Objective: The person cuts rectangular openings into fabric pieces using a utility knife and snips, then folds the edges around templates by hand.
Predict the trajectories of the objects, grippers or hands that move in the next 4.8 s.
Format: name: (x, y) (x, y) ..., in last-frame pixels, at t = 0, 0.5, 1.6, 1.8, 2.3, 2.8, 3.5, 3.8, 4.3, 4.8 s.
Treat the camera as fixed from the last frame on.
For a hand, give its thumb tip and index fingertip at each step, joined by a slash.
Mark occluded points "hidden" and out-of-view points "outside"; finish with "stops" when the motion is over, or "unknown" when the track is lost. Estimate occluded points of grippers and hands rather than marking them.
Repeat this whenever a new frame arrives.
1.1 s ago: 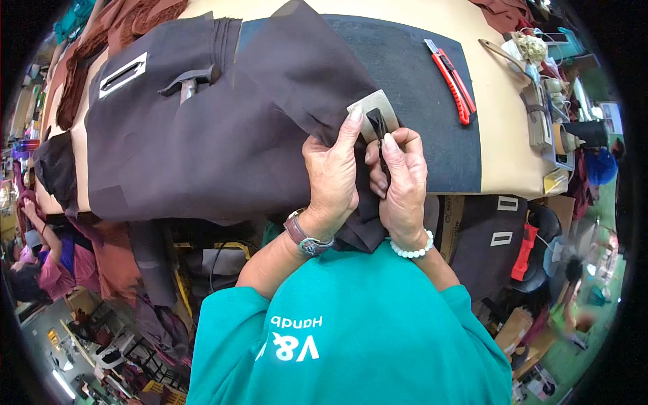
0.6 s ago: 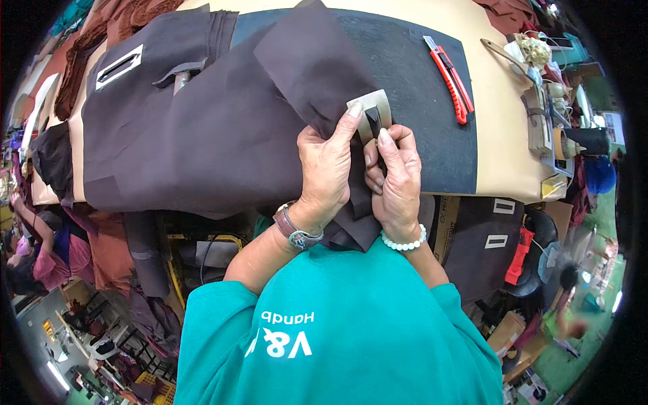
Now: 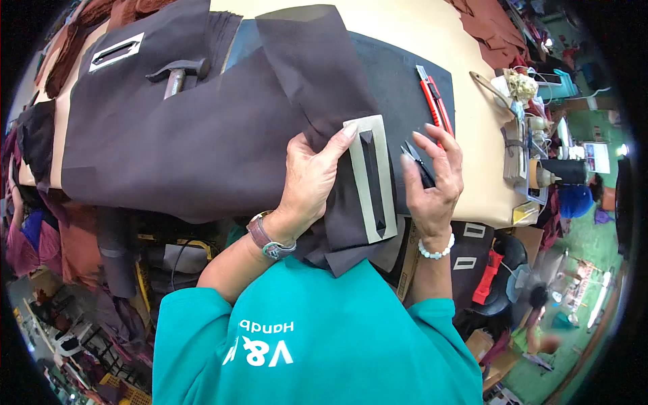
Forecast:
dark fabric piece with long cream slot template: (278, 132) (287, 134) (251, 147) (259, 171) (258, 175) (243, 178) (229, 174) (231, 178) (144, 58) outside
left hand: (350, 127)/(356, 123) (356, 140)/(367, 140) (298, 178)/(303, 159) (324, 160)/(332, 149) (297, 156)/(307, 149) (284, 156)/(286, 148) (241, 151)/(237, 135) (239, 158)/(234, 139) (257, 120)/(220, 65) (294, 83)/(312, 63)
right hand: (403, 160)/(414, 139) (371, 138)/(379, 133) (355, 162)/(351, 138) (357, 166)/(355, 152) (362, 178)/(365, 155) (313, 149)/(325, 107) (296, 146)/(306, 101) (260, 149)/(256, 95) outside (433, 77)/(439, 69)

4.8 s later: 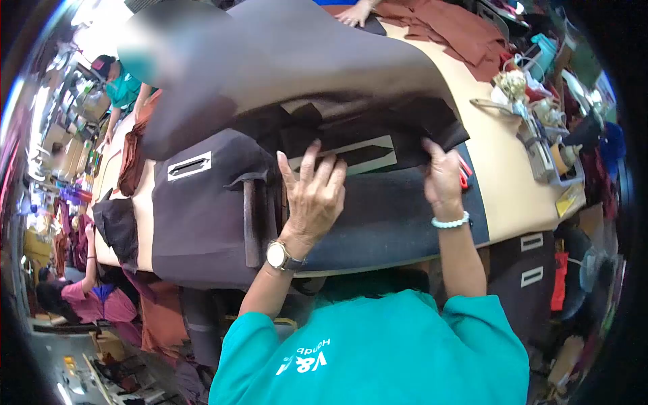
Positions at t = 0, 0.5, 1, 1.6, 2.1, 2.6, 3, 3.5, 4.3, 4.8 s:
dark fabric piece with long cream slot template: (314, 86) (348, 152) (352, 154) (335, 158) (332, 161) (329, 164) (325, 163) (324, 153) (180, 252) (182, 351)
left hand: (334, 180)/(341, 164) (355, 211)/(357, 197) (370, 205)/(372, 196) (348, 214)/(346, 207) (329, 224)/(327, 217) (319, 228)/(312, 217) (308, 211)/(297, 195) (310, 185)/(302, 171) (111, 331)/(103, 328) (79, 349)/(70, 347)
right hand: (427, 136)/(431, 125) (392, 192)/(386, 183) (401, 199)/(392, 191) (385, 193)/(399, 164) (371, 198)/(381, 168) (347, 208)/(354, 179) (328, 167)/(328, 140) (332, 168)/(329, 155) (246, 275)/(234, 262) (176, 340)/(160, 330)

